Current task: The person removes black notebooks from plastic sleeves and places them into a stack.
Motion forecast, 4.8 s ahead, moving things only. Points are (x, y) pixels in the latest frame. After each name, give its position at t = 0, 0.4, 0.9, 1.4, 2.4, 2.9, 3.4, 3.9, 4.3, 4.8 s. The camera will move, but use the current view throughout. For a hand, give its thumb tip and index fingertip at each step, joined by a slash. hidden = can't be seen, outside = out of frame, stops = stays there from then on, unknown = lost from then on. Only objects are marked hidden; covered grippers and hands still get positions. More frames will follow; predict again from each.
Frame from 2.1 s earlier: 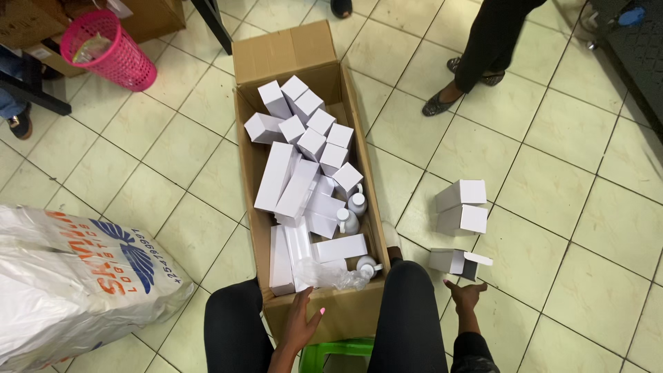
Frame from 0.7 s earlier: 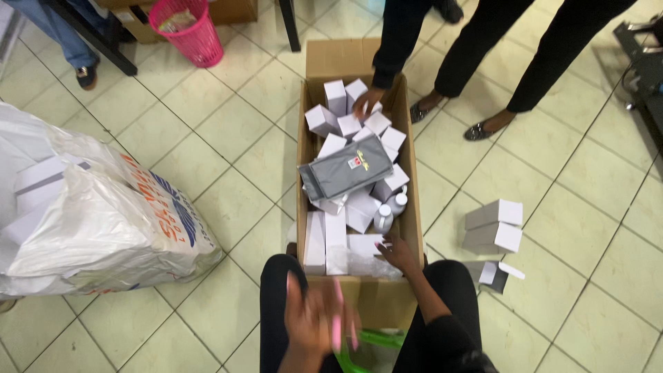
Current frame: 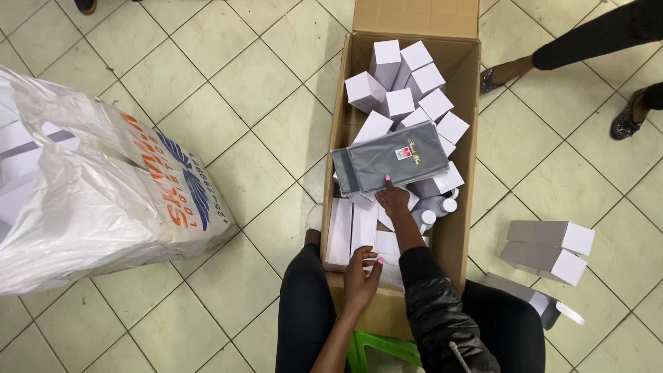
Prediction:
black Thank You notebook: (397, 157) (419, 212) outside outside outside outside outside outside outside outside
clear plastic sleeve: (397, 157) (419, 212) outside outside outside outside outside outside outside outside
left hand: (379, 260)/(373, 249) (367, 247)/(355, 239) (374, 272)/(384, 280) (379, 308)/(370, 282) (382, 290)/(365, 265) (384, 295)/(370, 263) (374, 304)/(357, 262) (373, 301)/(359, 261) (380, 290)/(372, 269) (371, 282)/(370, 264)
right hand: (393, 186)/(386, 178) (419, 205)/(424, 208) (392, 332)/(382, 309) (412, 313)/(423, 294) (395, 317)/(394, 319) (422, 307)/(435, 279) (424, 300)/(428, 291) (420, 296)/(427, 296) (404, 311)/(413, 304) (391, 314)/(397, 307)

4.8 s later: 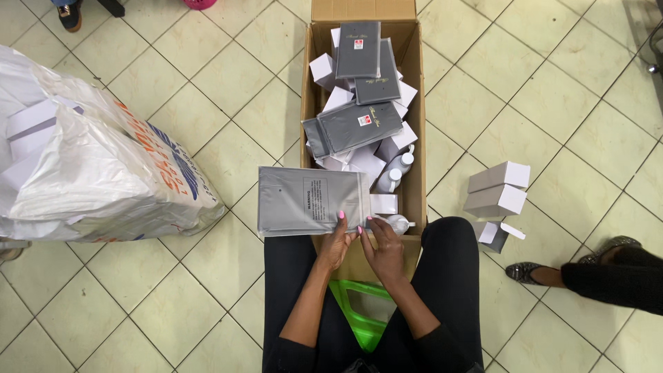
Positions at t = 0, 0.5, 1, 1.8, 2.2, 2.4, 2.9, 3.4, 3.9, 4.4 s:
black Thank You notebook: (311, 200) (308, 209) (310, 203) (334, 195) (369, 222) (378, 232) (364, 230) (341, 239) (341, 245) (350, 252)
clear plastic sleeve: (314, 200) (311, 209) (313, 203) (336, 195) (369, 222) (378, 232) (366, 228) (344, 239) (344, 244) (352, 252)
left hand: (345, 213)/(345, 207) (345, 214)/(346, 205) (347, 218)/(345, 210) (356, 224)/(357, 225) (373, 226)/(354, 185) (382, 224)/(387, 200) (387, 228)/(400, 207) (371, 232)/(391, 212) (371, 238)/(393, 224) (373, 232)/(384, 212)
right hand: (361, 229)/(365, 222) (366, 233)/(366, 224) (369, 226)/(371, 222) (382, 217)/(380, 209) (407, 221)/(399, 218) (422, 213)/(423, 203) (409, 218)/(401, 236) (402, 233)/(409, 247) (396, 241)/(413, 257) (441, 240)/(424, 247)

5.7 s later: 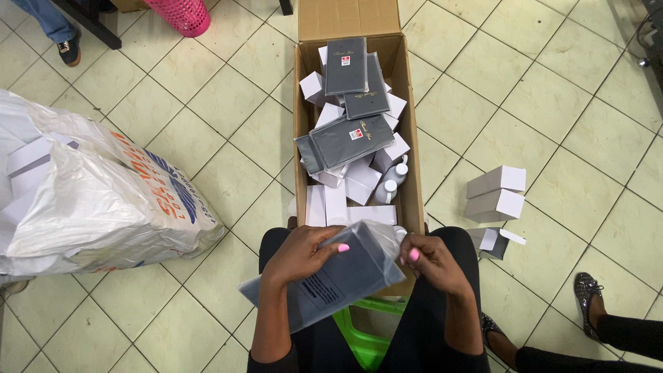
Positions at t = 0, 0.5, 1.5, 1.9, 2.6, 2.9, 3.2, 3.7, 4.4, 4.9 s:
black Thank You notebook: (321, 277) (315, 276) (320, 279) (321, 290) (324, 268) (325, 266) (355, 247) (397, 214) (392, 192) (340, 225)
clear plastic sleeve: (323, 276) (319, 271) (324, 277) (324, 287) (330, 265) (328, 263) (357, 245) (327, 210) (278, 173) (354, 177)
left hand: (339, 244)/(354, 232) (328, 239)/(339, 227) (327, 241)/(338, 230) (332, 251)/(346, 242) (335, 238)/(346, 224) (344, 237)/(351, 219) (312, 223)/(284, 197) (276, 210)/(288, 213) (269, 218)/(265, 216) (304, 210)/(314, 204)
right hand: (406, 250)/(403, 261) (370, 249)/(391, 250) (379, 252)/(383, 260) (382, 265)/(406, 278) (382, 246)/(379, 243) (377, 244)/(364, 236) (409, 235)/(404, 220) (453, 210)/(452, 204) (421, 212)/(425, 206) (381, 257)/(364, 260)

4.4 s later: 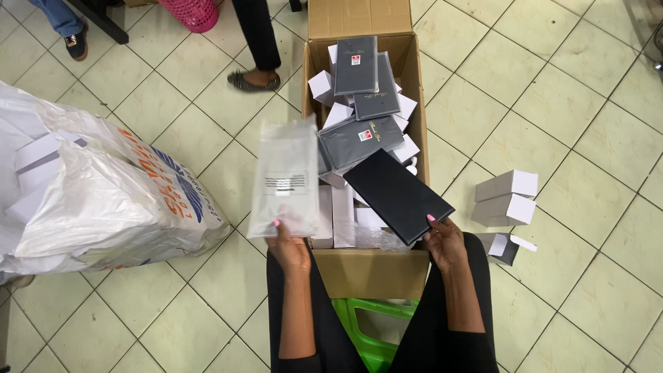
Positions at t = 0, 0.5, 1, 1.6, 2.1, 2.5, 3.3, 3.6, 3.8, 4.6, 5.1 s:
black Thank You notebook: (399, 197) (346, 231) (343, 231) (346, 334) (339, 308) stops
clear plastic sleeve: (285, 178) (363, 185) (287, 182) (390, 197) (366, 191) (357, 195) (320, 182) stops
black Thank You notebook: (360, 139) (360, 139) (360, 139) (360, 139) (360, 139) (360, 139) (371, 138) (370, 181) (342, 187) (363, 202) (338, 163)
clear plastic sleeve: (360, 139) (360, 139) (360, 139) (360, 139) (360, 139) (360, 139) (371, 138) (370, 181) (342, 187) (363, 202) (340, 164)
left hand: (275, 221)/(270, 219) (310, 214)/(320, 208) (267, 221)/(277, 209) (342, 178)/(354, 174) (343, 207)/(345, 207) (328, 203)/(311, 193) (338, 192)/(334, 189) (332, 181)/(330, 184) (337, 183)/(337, 180) (359, 192)/(358, 195) (358, 206)/(358, 198)
right hand: (429, 218)/(433, 212) (388, 265)/(370, 268) (385, 254)/(393, 233) (341, 331)/(333, 311) (388, 212)/(394, 224) (376, 219)/(398, 224) (365, 157)/(371, 160) (392, 209)/(393, 208) (360, 236)/(362, 220) (380, 180)/(395, 165) (383, 180)/(391, 169)

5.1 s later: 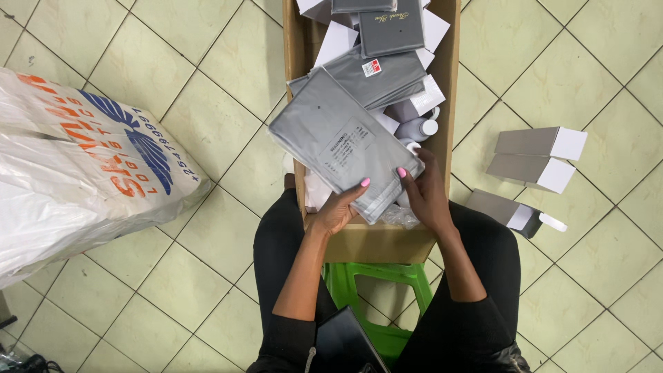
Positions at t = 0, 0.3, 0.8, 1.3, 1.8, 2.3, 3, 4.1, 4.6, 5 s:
black Thank You notebook: (342, 143) (313, 146) (315, 145) (304, 144) (315, 136) (327, 136) (317, 139) (324, 136) (331, 138) (352, 185)
clear plastic sleeve: (345, 145) (316, 146) (319, 146) (308, 145) (319, 139) (332, 141) (322, 142) (327, 140) (328, 134) (338, 160)
left hand: (364, 187)/(365, 172) (346, 176)/(353, 167) (353, 184)/(356, 174) (348, 179)/(340, 166) (352, 180)/(344, 166) (354, 176)/(338, 152) (329, 158)/(322, 155) (332, 157)/(326, 151) (351, 170)/(334, 145) (293, 169)/(308, 147)
right hand: (402, 167)/(412, 148) (365, 201)/(381, 195) (370, 198)/(377, 199) (375, 191)/(377, 198) (375, 189)/(378, 203) (384, 180)/(390, 198) (370, 189)/(378, 208) (376, 191)/(377, 193) (388, 184)/(388, 169) (394, 205)/(398, 191)

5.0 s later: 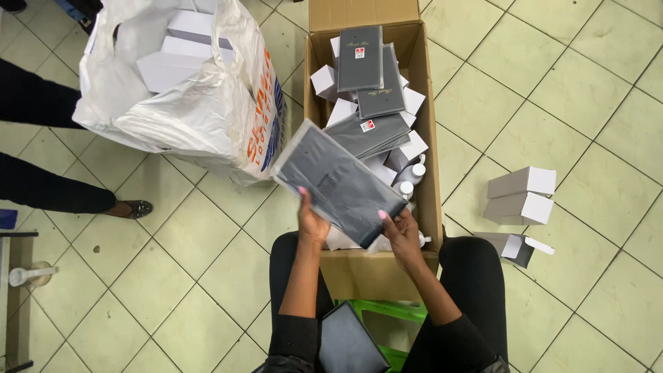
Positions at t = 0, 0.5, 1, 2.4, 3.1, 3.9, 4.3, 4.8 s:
black Thank You notebook: (344, 186) (402, 267) (338, 331) (337, 341) stops
clear plastic sleeve: (338, 181) (278, 188) (252, 201) (376, 212) (384, 211) stops
black notebook in plastic sleeve: (367, 133) (367, 133) (367, 133) (367, 133) (367, 133) (364, 134) (373, 142) (343, 206)
left hand: (303, 186)/(316, 173) (255, 204)/(254, 193) (226, 212)/(230, 198) (322, 186)/(297, 169) (320, 199)/(295, 187) (318, 200)/(307, 194) (324, 197)/(315, 192) (342, 211)/(332, 206)
right hand: (383, 214)/(385, 203) (461, 251)/(450, 254) (366, 307)/(363, 287) (400, 220)/(430, 205) (200, 199)/(155, 140) (341, 158)/(344, 172) (374, 172)/(374, 175) (380, 247)/(375, 234)

